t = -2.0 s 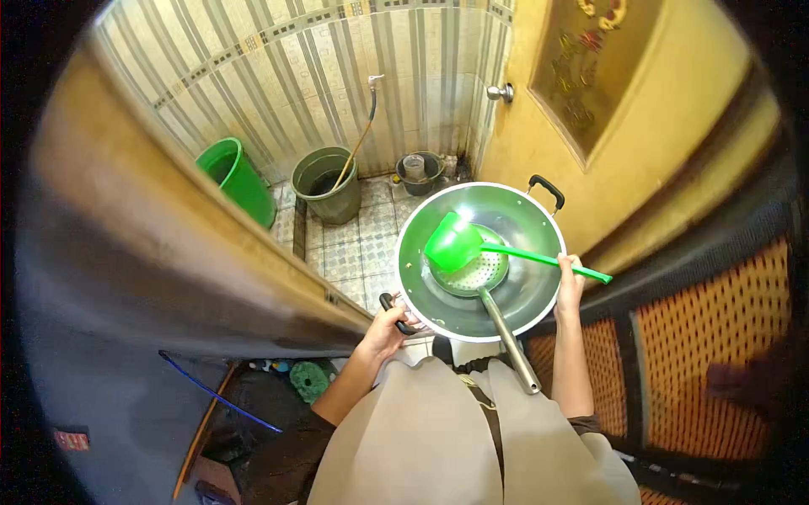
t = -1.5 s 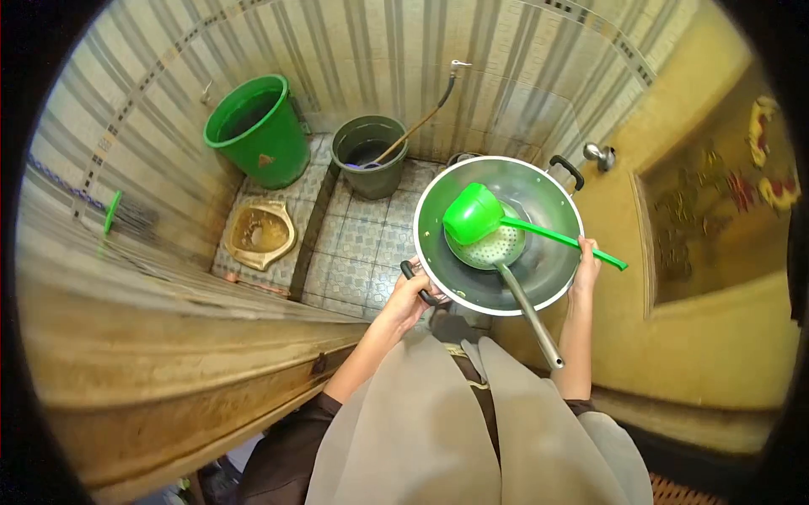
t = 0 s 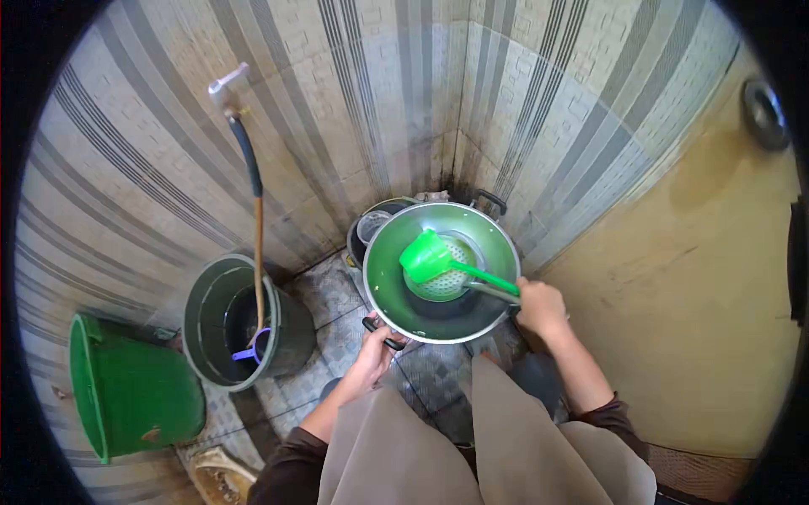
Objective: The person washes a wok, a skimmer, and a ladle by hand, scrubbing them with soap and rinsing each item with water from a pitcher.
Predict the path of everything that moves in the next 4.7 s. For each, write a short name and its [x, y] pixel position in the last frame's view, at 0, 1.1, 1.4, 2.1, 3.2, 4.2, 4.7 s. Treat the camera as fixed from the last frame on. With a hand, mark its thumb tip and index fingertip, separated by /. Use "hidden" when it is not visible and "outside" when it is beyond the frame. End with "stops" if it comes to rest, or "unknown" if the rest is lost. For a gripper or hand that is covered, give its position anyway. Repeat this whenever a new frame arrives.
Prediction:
metal wok with black handles: [441, 273] [476, 273] [468, 271] [460, 275] [414, 320] [390, 331] [390, 331]
green plastic ladle: [439, 260] [471, 256] [473, 258] [465, 243] [418, 307] [399, 324] [399, 324]
steel skimmer: [446, 278] [477, 272] [474, 275] hidden [404, 317] [400, 341] [400, 341]
left hand: [392, 333]/[389, 310] [473, 249]/[466, 255] [434, 241]/[428, 258] [466, 243]/[457, 229] [395, 341]/[390, 320] [420, 335]/[421, 312] [457, 333]/[459, 330]
right hand: [525, 307]/[525, 290] [504, 282]/[507, 274] [496, 294]/[499, 290] [463, 292]/[467, 295] [406, 375]/[427, 354] [471, 321]/[469, 320] [495, 353]/[494, 351]

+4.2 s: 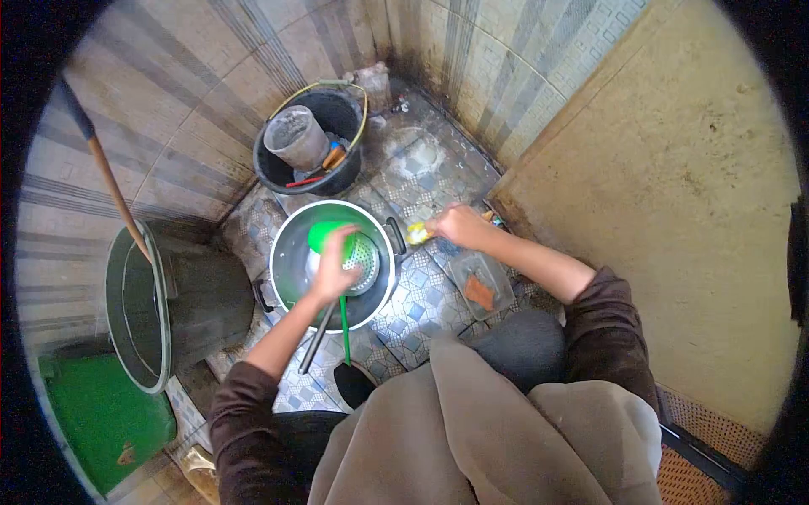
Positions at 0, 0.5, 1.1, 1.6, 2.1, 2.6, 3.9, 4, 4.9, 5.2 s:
yellow dish soap pouch: [420, 232] [431, 259] [445, 277] [445, 289] [445, 293] [445, 296] [527, 268] stops
clear rectangular plastic tub: [479, 283] [469, 278] [465, 261] stops
purple plastic water dipper: hidden hidden hidden hidden hidden hidden [186, 323] [189, 322] [133, 329] [96, 308]
left hand: [360, 268]/[354, 231] [423, 254]/[427, 249] [451, 274]/[442, 260] [448, 287]/[443, 271] [450, 288]/[445, 276] [445, 288]/[445, 283] [162, 321]/[158, 318] [181, 332]/[177, 329] [138, 342]/[136, 344] [101, 337]/[108, 347]
right hand: [441, 233]/[439, 232] [488, 275]/[487, 272] [456, 279]/[452, 274] [452, 281]/[448, 277] [455, 267]/[447, 270] [449, 271]/[444, 270] [450, 212]/[441, 190] [367, 224]/[351, 208] [297, 302]/[283, 291] [389, 237]/[376, 225]

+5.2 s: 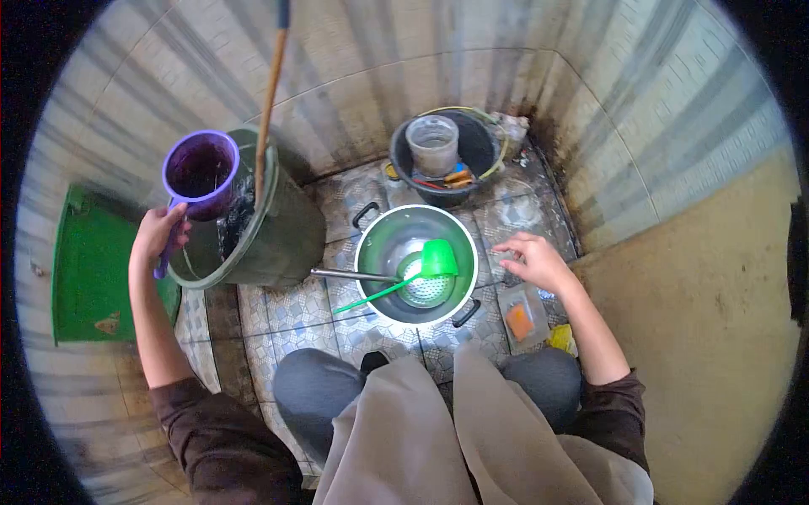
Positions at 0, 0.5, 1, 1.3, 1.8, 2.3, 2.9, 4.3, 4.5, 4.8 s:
green plastic ladle: [432, 263] [432, 263] [432, 263] [432, 263] [432, 263] [432, 263] [432, 263] [473, 237] [445, 247] [457, 242]
orange sponge: [520, 321] [511, 317] [517, 306] [508, 304] [516, 303] [516, 305] [519, 298] hidden hidden hidden
purple plastic water dipper: [201, 174] [487, 245] [523, 270] [485, 246] [337, 183] [222, 207] [235, 236] stops
left hand: [181, 204]/[181, 217] [446, 288]/[439, 276] [496, 302]/[487, 296] [458, 279]/[450, 279] [300, 235]/[297, 244] [220, 221]/[221, 232] [273, 196]/[275, 174] [446, 287]/[438, 278] [428, 283]/[421, 281] [427, 293]/[418, 285]
right hand: [506, 262]/[499, 248] [510, 317]/[517, 307] [512, 317]/[518, 310] [504, 312]/[509, 308] [513, 313]/[524, 307] [511, 314]/[517, 301] [510, 303]/[519, 297] [454, 226]/[454, 225] [445, 249]/[444, 253] [439, 231]/[437, 234]

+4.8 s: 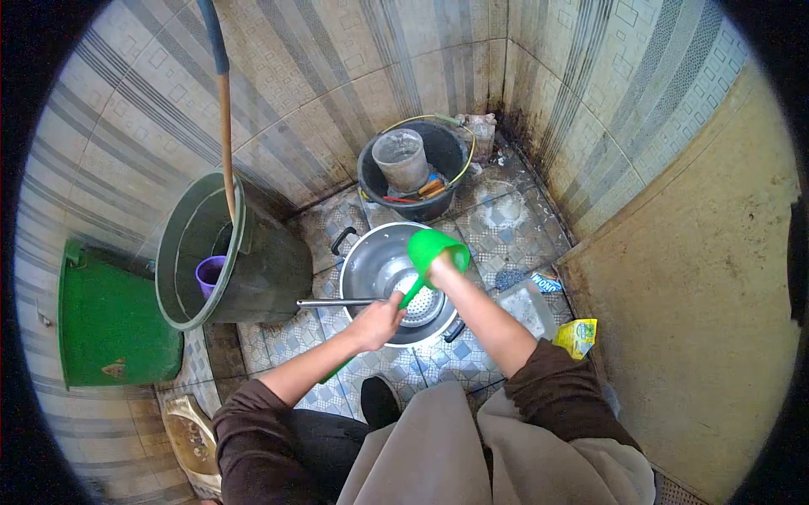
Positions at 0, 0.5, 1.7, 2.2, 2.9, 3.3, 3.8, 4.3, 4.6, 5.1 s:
green plastic ladle: [431, 254] [429, 242] [428, 209] [393, 223] [386, 231] [381, 214] [345, 164] [425, 189] [460, 242] [299, 315]
orange sponge: hidden hidden [443, 236] [419, 230] [408, 243] [403, 249] [418, 230] [437, 207] hidden hidden
left hand: [404, 311]/[395, 304] [399, 298]/[395, 286] [405, 272]/[405, 258] [374, 224]/[394, 218] [372, 233]/[383, 224] [338, 206]/[364, 201] [382, 239]/[384, 240] [387, 259]/[381, 262] [410, 306]/[400, 301] [285, 373]/[283, 389]
right hand: [415, 245]/[414, 249] [417, 247]/[416, 245] [474, 200]/[441, 191] [417, 241]/[419, 231] [422, 207]/[419, 207] [395, 250]/[402, 240] [403, 260]/[409, 260] [440, 203]/[442, 201] [447, 225]/[448, 225] [497, 285]/[501, 292]

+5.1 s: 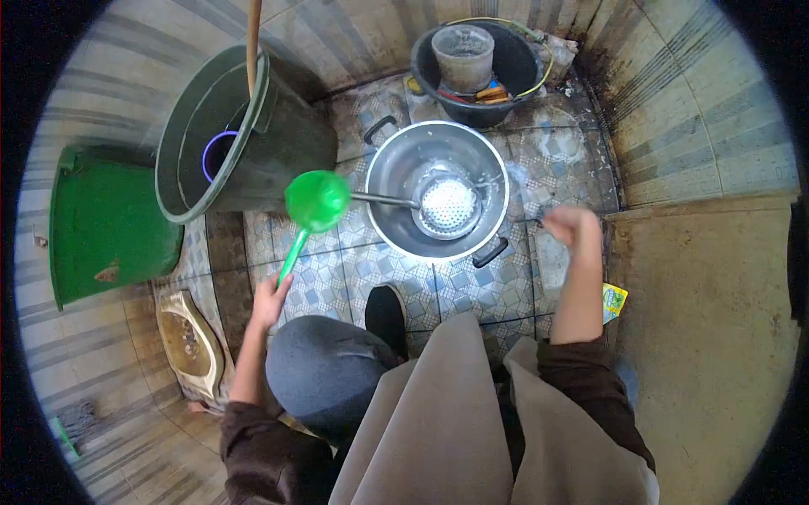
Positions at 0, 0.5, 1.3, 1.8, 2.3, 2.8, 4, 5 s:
green plastic ladle: [315, 208] [337, 216] [354, 192] stops
steel skimmer: [446, 206] [446, 206] [446, 204] [448, 157] [537, 170] [536, 176] [542, 171] [519, 145]
orange sponge: hidden hidden hidden hidden [516, 155] [558, 146] [528, 131] [511, 149]
left hand: [289, 275]/[284, 293] [336, 268]/[334, 271] [369, 226]/[361, 206] [379, 220]/[378, 197] [467, 248]/[470, 229] [461, 262]/[471, 233] [466, 271]/[478, 237] [447, 247]/[454, 203]
right hand: [539, 219]/[540, 227] [551, 245]/[563, 248] [547, 246]/[562, 240] [552, 249]/[557, 250] [509, 152]/[515, 143] [542, 138]/[565, 129] [525, 128]/[530, 124] [494, 155]/[515, 128]

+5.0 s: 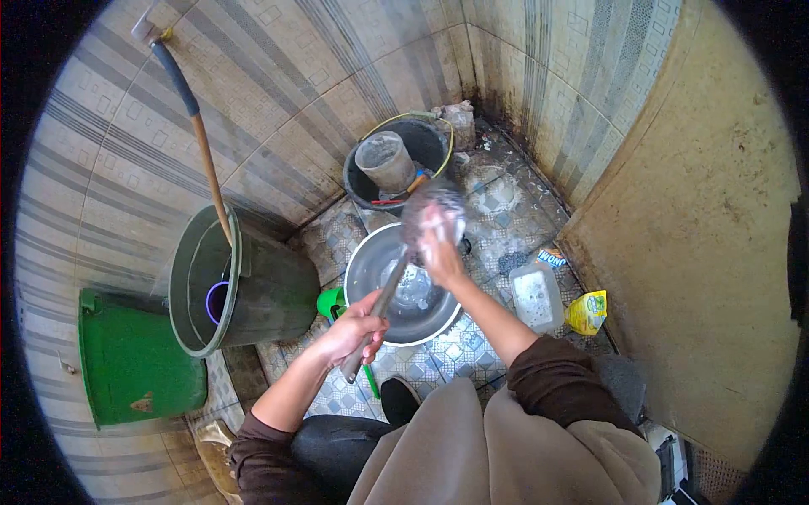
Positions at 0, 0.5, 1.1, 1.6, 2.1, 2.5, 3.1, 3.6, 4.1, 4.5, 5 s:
steel skimmer: [432, 222] [462, 253] [402, 184] [393, 216] [401, 241] [394, 228] [369, 221] [336, 199] [312, 211] [294, 203] [324, 148]
orange sponge: [434, 227] [447, 213] [428, 229] [431, 187] [412, 159] [444, 191] [427, 178] [415, 219] [405, 246] [411, 259] [406, 287]
left hand: [387, 324]/[391, 290] [414, 344]/[422, 318] [373, 246]/[365, 237] [397, 250]/[397, 221] [401, 270]/[399, 243] [385, 242]/[389, 228] [335, 228]/[366, 219] [295, 210]/[310, 193] [263, 217]/[283, 202] [252, 213]/[277, 195] [382, 230]/[383, 233]
right hand: [423, 239]/[429, 209] [427, 226]/[461, 204] [421, 193]/[419, 183] [394, 209]/[399, 203] [384, 185]/[382, 166] [432, 178]/[428, 185] [399, 189]/[400, 172] [391, 232]/[397, 208] [396, 249]/[403, 236] [400, 270]/[404, 261] [393, 299]/[402, 284]

